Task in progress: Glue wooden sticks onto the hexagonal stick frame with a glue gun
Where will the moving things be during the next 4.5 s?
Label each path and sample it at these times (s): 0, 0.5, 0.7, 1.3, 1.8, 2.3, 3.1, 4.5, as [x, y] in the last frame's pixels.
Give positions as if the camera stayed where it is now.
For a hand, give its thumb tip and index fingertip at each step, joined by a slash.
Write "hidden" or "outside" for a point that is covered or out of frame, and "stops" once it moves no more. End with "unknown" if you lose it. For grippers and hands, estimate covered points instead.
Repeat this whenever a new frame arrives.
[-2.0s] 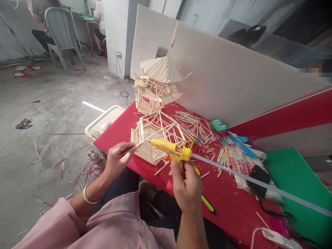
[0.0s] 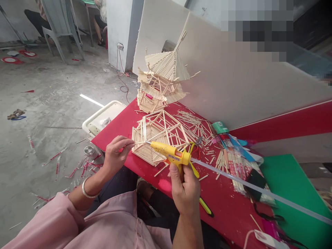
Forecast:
short wooden stick: [139, 142] [139, 142] [139, 142] [138, 143] [138, 144] [138, 143] [138, 142] [139, 135]
left hand: [133, 143]/[135, 145] [133, 143]/[135, 145] [134, 144]/[135, 145] [133, 143]/[135, 145] [134, 144]/[136, 146] [132, 143]/[134, 145] [134, 142]/[136, 145] [141, 136]/[136, 136]
right hand: [173, 164]/[170, 161] [173, 166]/[170, 162] [172, 165]/[170, 161] [171, 166]/[169, 162] [168, 167]/[167, 159] [170, 169]/[169, 160] [170, 169]/[171, 159] [179, 166]/[177, 159]

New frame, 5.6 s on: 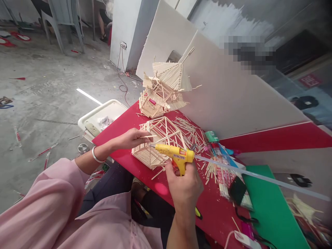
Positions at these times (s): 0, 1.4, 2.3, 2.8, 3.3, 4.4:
yellow hot glue gun: [176, 154] [176, 154] [175, 156] [172, 162] [171, 162] [180, 149]
left hand: [151, 140]/[152, 143] [151, 141]/[152, 143] [150, 140]/[152, 142] [150, 141]/[155, 142] [149, 144]/[157, 143] [150, 142]/[158, 143]
right hand: [171, 158]/[179, 161] [175, 161]/[181, 158] [175, 161]/[179, 162] [173, 162]/[177, 158] [173, 162]/[174, 159] [178, 158]/[183, 155]

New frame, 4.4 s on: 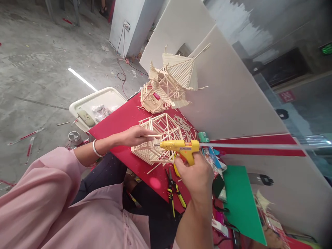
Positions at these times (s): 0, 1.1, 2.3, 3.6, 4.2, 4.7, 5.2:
yellow hot glue gun: [182, 148] [183, 144] [203, 174] [193, 191] [197, 197] stops
short wooden stick: [152, 136] [154, 139] hidden [180, 191] [182, 188] [176, 181] [168, 164]
right hand: [179, 157]/[183, 154] [184, 154]/[184, 150] [198, 178]/[198, 182] [201, 202]/[190, 200] [203, 204]/[200, 200] [172, 180]/[165, 178] [178, 164]/[169, 168]

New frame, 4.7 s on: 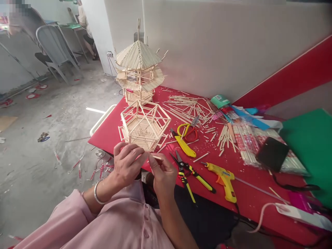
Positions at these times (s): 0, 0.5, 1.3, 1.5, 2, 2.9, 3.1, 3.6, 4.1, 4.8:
short wooden stick: [155, 157] [145, 144] [145, 140] [145, 140] [159, 163] [165, 162] [167, 160] [169, 159] [170, 159] [169, 165]
black and yellow cutting snips: [184, 170] [184, 170] [184, 170] [184, 170] [184, 170] [184, 170] [186, 170] [174, 174] [173, 175] [167, 184]
left hand: [143, 156]/[149, 156] [141, 140]/[143, 151] [139, 135]/[142, 142] [140, 134]/[142, 142] [152, 166]/[154, 166] [169, 163]/[166, 163] [170, 161]/[167, 159] [173, 162]/[169, 159] [173, 161]/[170, 159] [168, 166]/[172, 167]
right hand: [150, 157]/[148, 158] [152, 140]/[151, 148] [150, 138]/[149, 147] [150, 138]/[149, 146] [155, 162]/[154, 165] [185, 190]/[193, 168] [191, 190]/[199, 169] [172, 193]/[178, 169] [170, 194]/[176, 169] [155, 193]/[161, 176]

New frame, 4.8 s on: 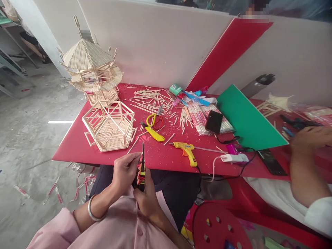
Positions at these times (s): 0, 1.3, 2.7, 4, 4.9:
short wooden stick: [140, 154] [138, 157] [115, 138] [118, 137] [121, 147]
black and yellow cutting snips: [142, 172] hidden [136, 144] stops
left hand: [138, 156]/[143, 155] [137, 159]/[142, 159] [108, 136]/[113, 149] [105, 138]/[110, 136] [110, 149]/[115, 148]

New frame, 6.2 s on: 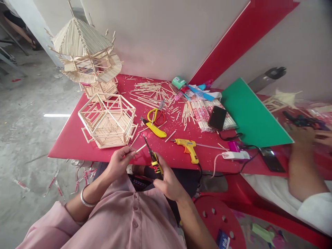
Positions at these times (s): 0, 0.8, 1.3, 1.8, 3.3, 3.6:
short wooden stick: [140, 149] [139, 150] [115, 137] [110, 135] stops
black and yellow cutting snips: [155, 159] [158, 159] [136, 146] stops
left hand: [136, 151]/[136, 156] [134, 152]/[134, 158] [100, 141]/[108, 140] [102, 136]/[104, 133] stops
right hand: [156, 181]/[150, 152] [158, 174]/[155, 155] [137, 148]/[135, 143] [116, 134]/[115, 131] [116, 134]/[118, 129] [116, 133]/[118, 131]

